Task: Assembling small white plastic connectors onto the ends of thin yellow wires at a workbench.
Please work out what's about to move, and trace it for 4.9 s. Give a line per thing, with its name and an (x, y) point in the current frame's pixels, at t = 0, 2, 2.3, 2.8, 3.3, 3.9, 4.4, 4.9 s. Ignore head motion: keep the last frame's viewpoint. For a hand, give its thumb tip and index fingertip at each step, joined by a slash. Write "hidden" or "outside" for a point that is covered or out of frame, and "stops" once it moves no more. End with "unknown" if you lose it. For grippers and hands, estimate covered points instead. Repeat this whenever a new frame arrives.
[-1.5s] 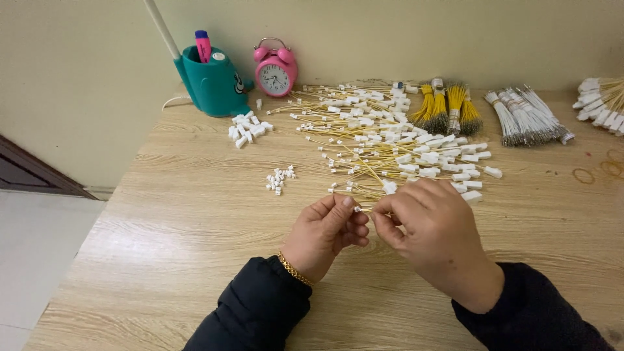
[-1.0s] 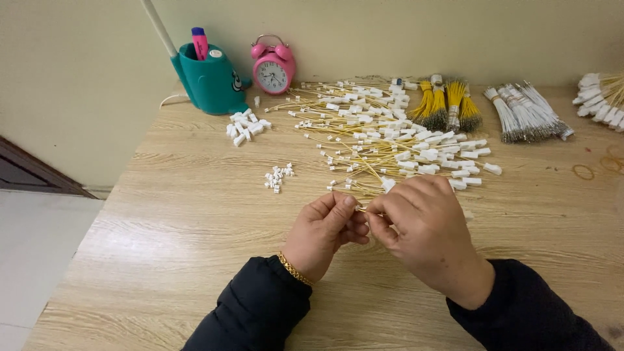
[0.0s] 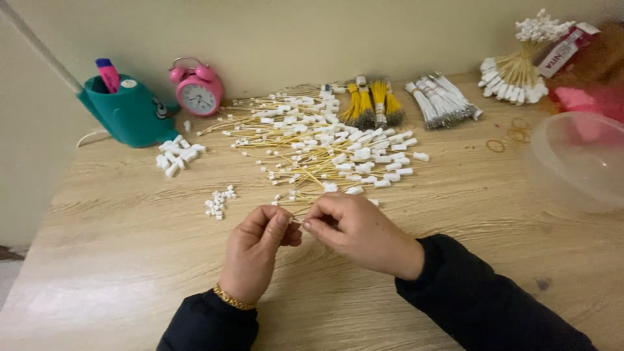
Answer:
clear plastic bowl: (581, 161) hidden (155, 235) outside outside outside outside outside
bunch of small white connectors: (219, 202) (219, 202) (219, 202) (219, 202) (188, 212) (132, 231) (127, 245) (130, 248)
left hand: (284, 216)/(290, 225) (164, 222)/(159, 207) (72, 226)/(102, 203) outside/(1, 241) (17, 236)/(39, 230) (19, 235)/(45, 232) outside outside/(5, 246)

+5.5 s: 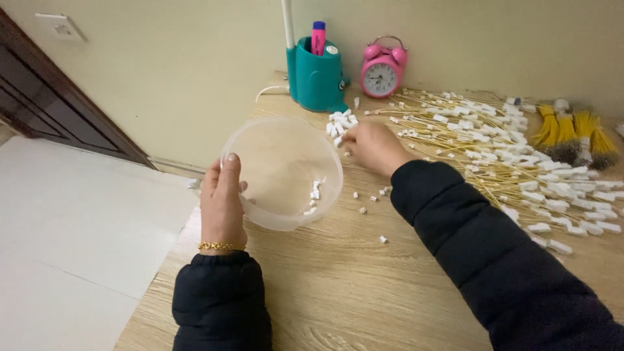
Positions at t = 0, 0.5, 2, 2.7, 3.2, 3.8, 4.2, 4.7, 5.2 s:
clear plastic bowl: (282, 173) (285, 171) (292, 171) (292, 175) (292, 171) (295, 174) (308, 175) (453, 240) outside
bunch of small white connectors: (315, 194) (317, 192) (322, 196) (322, 198) (324, 194) (323, 201) (334, 203) (414, 251) outside
left hand: (233, 152)/(232, 157) (236, 153)/(237, 157) (247, 152)/(242, 155) (245, 154)/(241, 157) (246, 151)/(242, 154) (250, 152)/(245, 155) (259, 154)/(254, 155) (292, 223)/(301, 180) unknown
right hand: (347, 144)/(343, 138) (347, 144)/(341, 141) (373, 201)/(370, 195) (364, 177)/(356, 171) (362, 203)/(365, 207) (380, 241)/(384, 236) (384, 202)/(378, 198) (439, 273)/(428, 267) outside

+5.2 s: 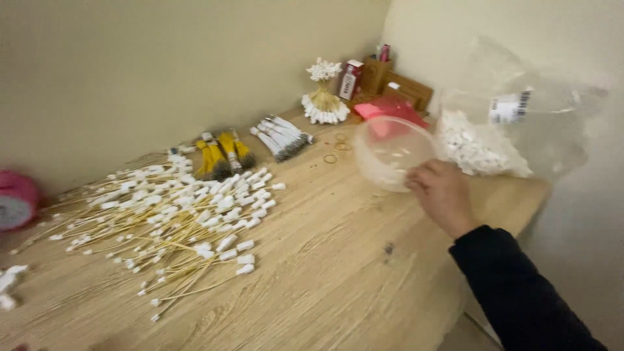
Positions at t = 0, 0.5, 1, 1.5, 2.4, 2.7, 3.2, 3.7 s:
clear plastic bowl: (395, 152) (425, 148) stops
yellow wire with white connectors: hidden (258, 268) (245, 256) (225, 283) (220, 277) (209, 271) hidden hidden
right hand: (409, 180)/(410, 178) (421, 172)/(417, 151) (277, 255)/(283, 249) (270, 248)/(267, 239) (266, 232)/(260, 227) (273, 224)/(268, 219) (288, 243)/(286, 235) (272, 248)/(271, 235)

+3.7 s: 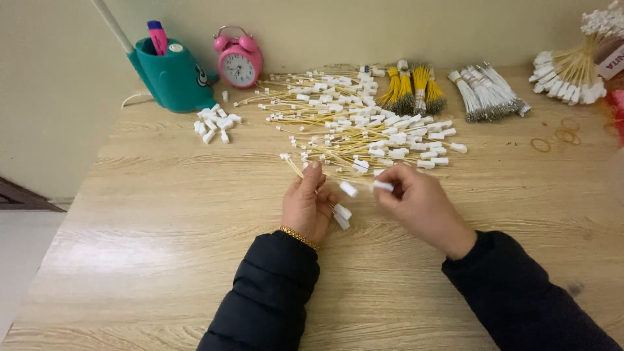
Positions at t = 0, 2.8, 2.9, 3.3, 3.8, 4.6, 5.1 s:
bunch of yellow wires with white connectors: (317, 190) (324, 195) (316, 194) (272, 187) (287, 184) (295, 189) (297, 187)
yellow wire with white connectors: hidden hidden hidden (310, 179) (293, 189) hidden hidden
left hand: (319, 160)/(316, 166) (313, 172)/(324, 166) (306, 168)/(317, 164) (261, 160)/(270, 158) (284, 157)/(296, 162) (304, 159)/(302, 166) (278, 160)/(300, 162)

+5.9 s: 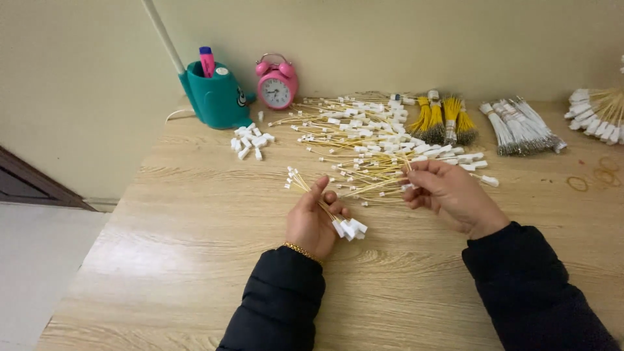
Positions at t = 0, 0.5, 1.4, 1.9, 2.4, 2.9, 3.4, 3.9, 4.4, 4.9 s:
few yellow wires with white connectors: (375, 187) (340, 198) hidden hidden hidden hidden hidden hidden hidden hidden
pair of yellow wires with white connectors: hidden hidden hidden hidden hidden (385, 202) (380, 202) (349, 222) hidden hidden
yellow wire with white connectors: hidden hidden hidden hidden hidden hidden hidden hidden (361, 177) (366, 166)
left hand: (320, 185)/(328, 180) (316, 186)/(327, 184) (307, 186)/(322, 185) (309, 188)/(325, 188) (312, 186)/(327, 187) (313, 186)/(326, 188) (321, 185)/(329, 188) (338, 189)/(346, 189) (314, 183)/(332, 191) (323, 185)/(335, 188)
right hand: (408, 175)/(405, 170) (369, 210)/(361, 198) (413, 172)/(410, 165) (417, 172)/(416, 163) (433, 157)/(430, 152) (420, 170)/(415, 165) (388, 229)/(403, 232) (362, 242)/(366, 240) (392, 188)/(389, 178) (390, 187)/(389, 173)

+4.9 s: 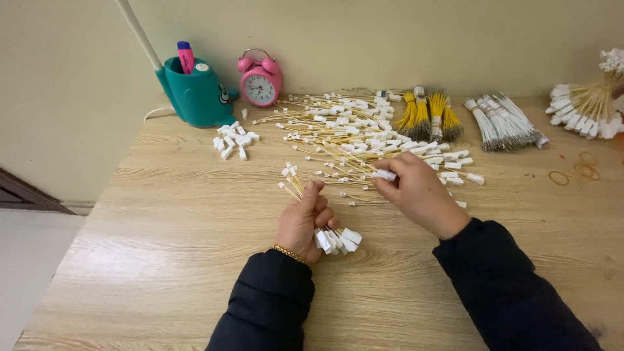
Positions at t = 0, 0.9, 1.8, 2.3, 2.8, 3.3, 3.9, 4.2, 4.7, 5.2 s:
yellow wire with white connectors: (353, 162) (325, 201) hidden hidden hidden hidden hidden hidden hidden hidden
few yellow wires with white connectors: hidden hidden hidden (383, 204) (379, 196) (325, 212) hidden hidden hidden hidden
left hand: (309, 181)/(322, 185) (314, 179)/(329, 189) (298, 183)/(310, 188) (298, 186)/(312, 188) (309, 185)/(317, 193) (301, 179)/(324, 194) (290, 179)/(311, 191) (291, 179)/(310, 190) (293, 182)/(312, 193) (332, 189)/(334, 186)
right hand: (377, 182)/(375, 168) (375, 177)/(369, 166) (426, 166)/(426, 159) (425, 208)/(426, 199) (408, 216)/(409, 211) (385, 217)/(381, 206) (410, 204)/(414, 201) (449, 179)/(449, 173) (438, 194)/(436, 185) (380, 216)/(374, 200)

